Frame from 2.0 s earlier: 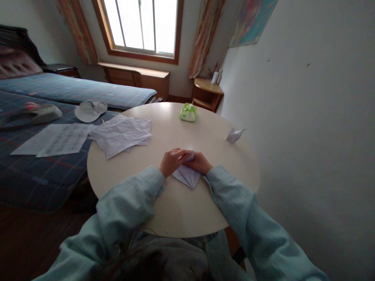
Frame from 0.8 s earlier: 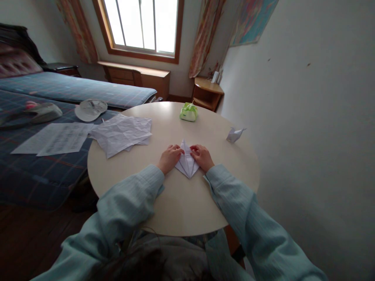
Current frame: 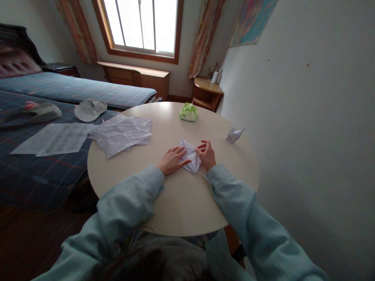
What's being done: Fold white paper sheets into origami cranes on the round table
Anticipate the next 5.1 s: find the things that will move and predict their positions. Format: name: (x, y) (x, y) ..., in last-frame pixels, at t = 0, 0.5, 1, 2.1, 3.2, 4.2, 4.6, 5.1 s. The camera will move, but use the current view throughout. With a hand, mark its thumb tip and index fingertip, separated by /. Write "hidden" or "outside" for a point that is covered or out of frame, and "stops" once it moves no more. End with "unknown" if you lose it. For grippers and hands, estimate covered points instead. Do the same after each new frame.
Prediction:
partly folded white origami paper: (190, 157) (187, 157) (184, 152) stops
left hand: (191, 162)/(189, 152) (188, 161)/(185, 153) (190, 170)/(189, 151) (178, 151)/(176, 136) (189, 169)/(187, 150) (184, 157)/(188, 153) (179, 149)/(179, 140) (184, 156)/(187, 156)
right hand: (196, 148)/(201, 142) (195, 148)/(198, 143) (194, 148)/(195, 142) (192, 148)/(197, 141) (192, 152)/(190, 147) (192, 146)/(189, 148) (187, 154)/(187, 152) (191, 154)/(189, 154)

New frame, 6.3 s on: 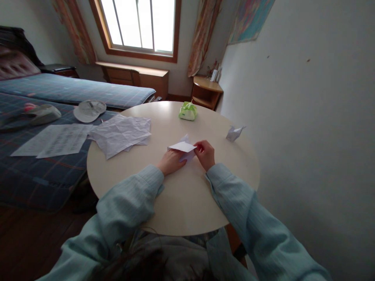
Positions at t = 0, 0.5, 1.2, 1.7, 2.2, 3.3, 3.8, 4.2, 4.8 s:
left hand: (185, 160)/(188, 149) (185, 158)/(183, 141) (190, 168)/(189, 149) (190, 165)/(188, 154) (189, 161)/(186, 159) (186, 162)/(188, 160) (189, 163)/(186, 162) (186, 162)/(186, 161) (186, 161)/(186, 160)
right hand: (196, 148)/(194, 147) (189, 151)/(195, 150) (188, 150)/(194, 149) (192, 145)/(200, 148) (191, 146)/(199, 147) (189, 150)/(196, 150) stops

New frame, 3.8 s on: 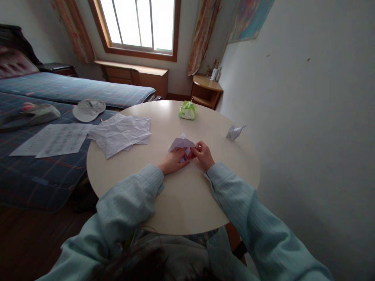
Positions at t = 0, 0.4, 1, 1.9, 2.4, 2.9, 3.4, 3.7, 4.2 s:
left hand: (189, 162)/(186, 161) (187, 161)/(186, 160) (186, 160)/(186, 159) (185, 160)/(185, 159) (187, 158)/(185, 157) (189, 156)/(186, 154) (186, 155)/(185, 153) stops
right hand: (190, 147)/(197, 147) (189, 148)/(197, 148) (189, 149)/(196, 148) (187, 154)/(189, 145) (185, 156)/(186, 144) (182, 162)/(182, 145) stops

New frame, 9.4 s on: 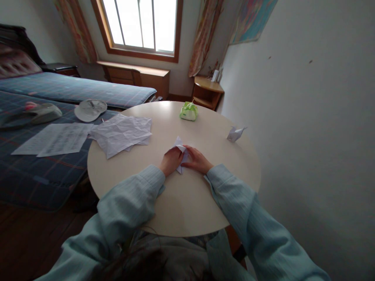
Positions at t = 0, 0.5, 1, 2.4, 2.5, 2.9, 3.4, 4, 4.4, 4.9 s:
right hand: (181, 166)/(182, 146) (181, 166)/(181, 146) (182, 165)/(181, 146) (182, 164)/(182, 148) (183, 161)/(183, 147) (186, 157)/(184, 150) (187, 156)/(186, 151) stops

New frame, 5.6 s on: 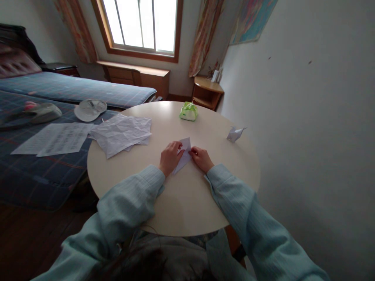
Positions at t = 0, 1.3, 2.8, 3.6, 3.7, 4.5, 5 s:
partly folded white origami paper: (183, 155) (181, 162) (183, 156) (184, 151) (185, 151) (190, 150) (191, 149)
left hand: (183, 150)/(182, 147) (187, 151)/(186, 151) (175, 151)/(179, 142) (179, 153)/(174, 142) (180, 154)/(175, 142) (184, 159)/(184, 142) (184, 155)/(186, 143)
right hand: (189, 152)/(189, 156) (188, 153)/(188, 157) (189, 154)/(191, 155) (192, 152)/(193, 151) (193, 152)/(194, 151) (195, 151)/(197, 149) (195, 151)/(197, 149)

